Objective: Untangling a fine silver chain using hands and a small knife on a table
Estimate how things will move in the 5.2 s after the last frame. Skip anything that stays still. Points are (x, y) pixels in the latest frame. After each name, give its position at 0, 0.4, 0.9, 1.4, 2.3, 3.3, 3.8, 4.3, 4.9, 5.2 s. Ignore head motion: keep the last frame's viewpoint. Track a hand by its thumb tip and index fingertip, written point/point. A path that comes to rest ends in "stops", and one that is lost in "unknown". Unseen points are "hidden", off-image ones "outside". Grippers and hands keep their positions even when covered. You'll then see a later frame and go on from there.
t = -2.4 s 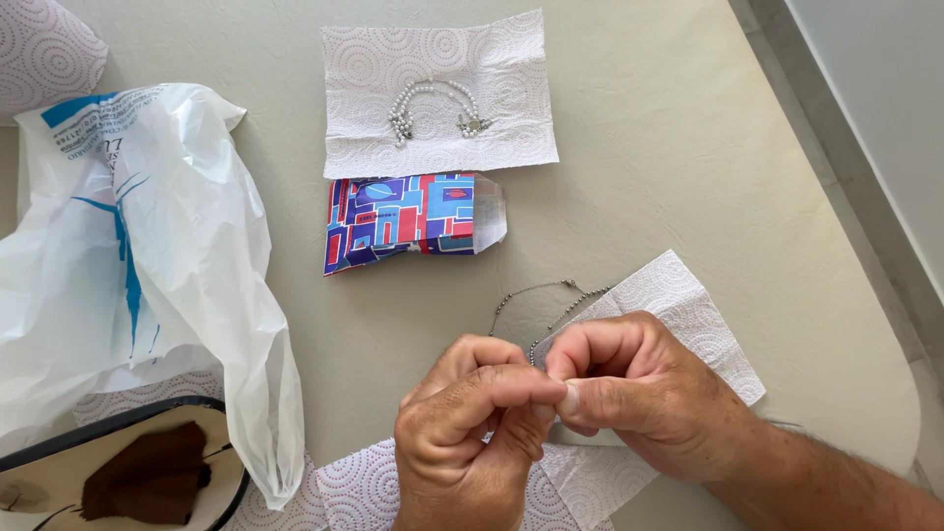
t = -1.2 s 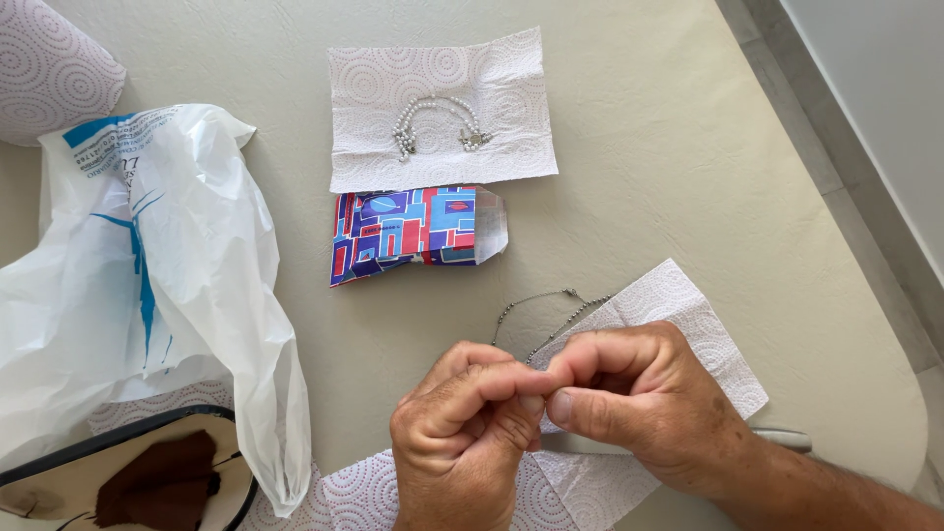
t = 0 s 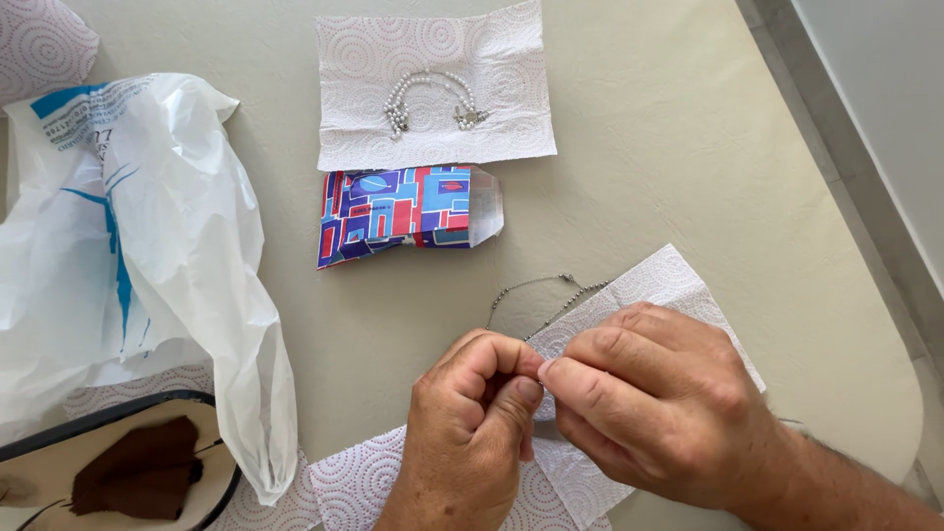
left hand: (533, 375)/(541, 384) (526, 376)/(539, 380) (532, 381)/(544, 381) (540, 393)/(553, 373) (545, 400)/(548, 399) (511, 404)/(508, 410) (510, 405)/(510, 415) (515, 404)/(523, 410) (539, 394)/(551, 385) (542, 394)/(544, 397)
right hand: (557, 372)/(560, 374) (550, 386)/(560, 388) (563, 361)/(566, 388) (567, 372)/(567, 395) (561, 384)/(567, 413) (528, 384)/(542, 396) (529, 394)/(540, 405) (551, 384)/(556, 406) (571, 385)/(566, 409) (573, 383)/(571, 408)

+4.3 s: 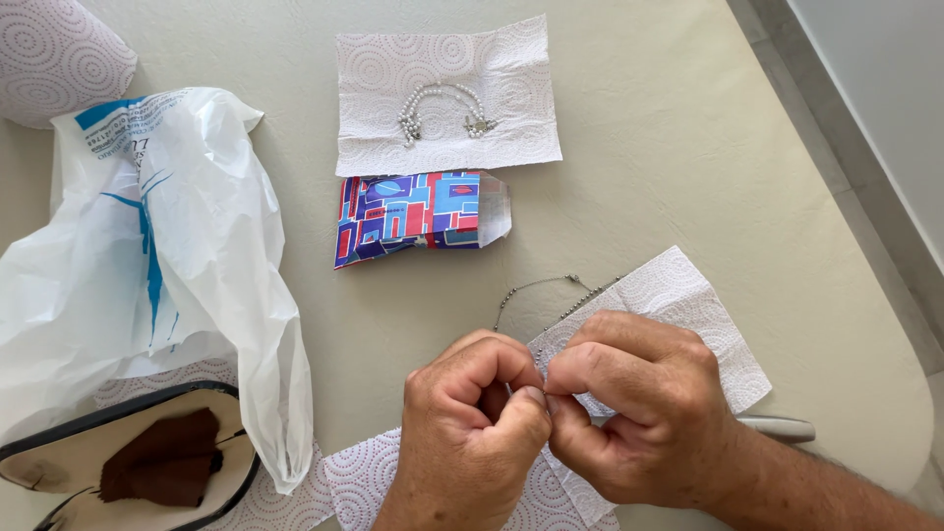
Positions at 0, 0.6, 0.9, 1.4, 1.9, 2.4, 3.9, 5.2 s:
fine silver beaded chain: (559, 320) (559, 324) (560, 324) (558, 325) (561, 325) (559, 338) (540, 336) (529, 340)
left hand: (526, 399)/(534, 404) (549, 390)/(560, 382) (552, 391)/(554, 393) (546, 397)/(545, 407) (539, 395)/(530, 402) (519, 391)/(515, 395) (526, 384)/(526, 392) (537, 390)/(533, 398)
right hand: (561, 377)/(565, 397) (579, 378)/(575, 400) (581, 376)/(580, 399) (578, 380)/(576, 402) (566, 378)/(574, 396) (654, 316)/(669, 325) (655, 397)/(669, 414) (669, 386)/(670, 373)

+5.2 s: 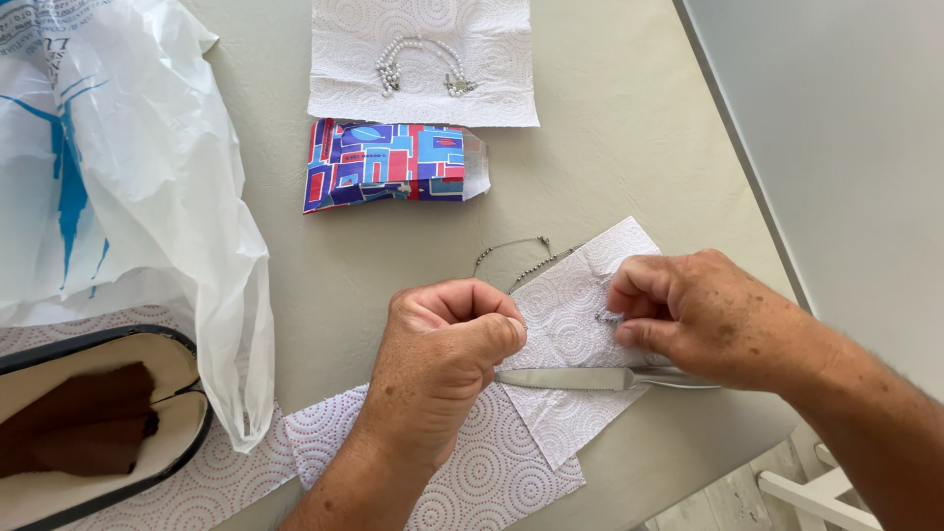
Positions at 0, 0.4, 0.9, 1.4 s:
right hand: (625, 339)/(626, 328) (620, 334)/(645, 334) (618, 311)/(608, 310) (603, 333)/(633, 333)

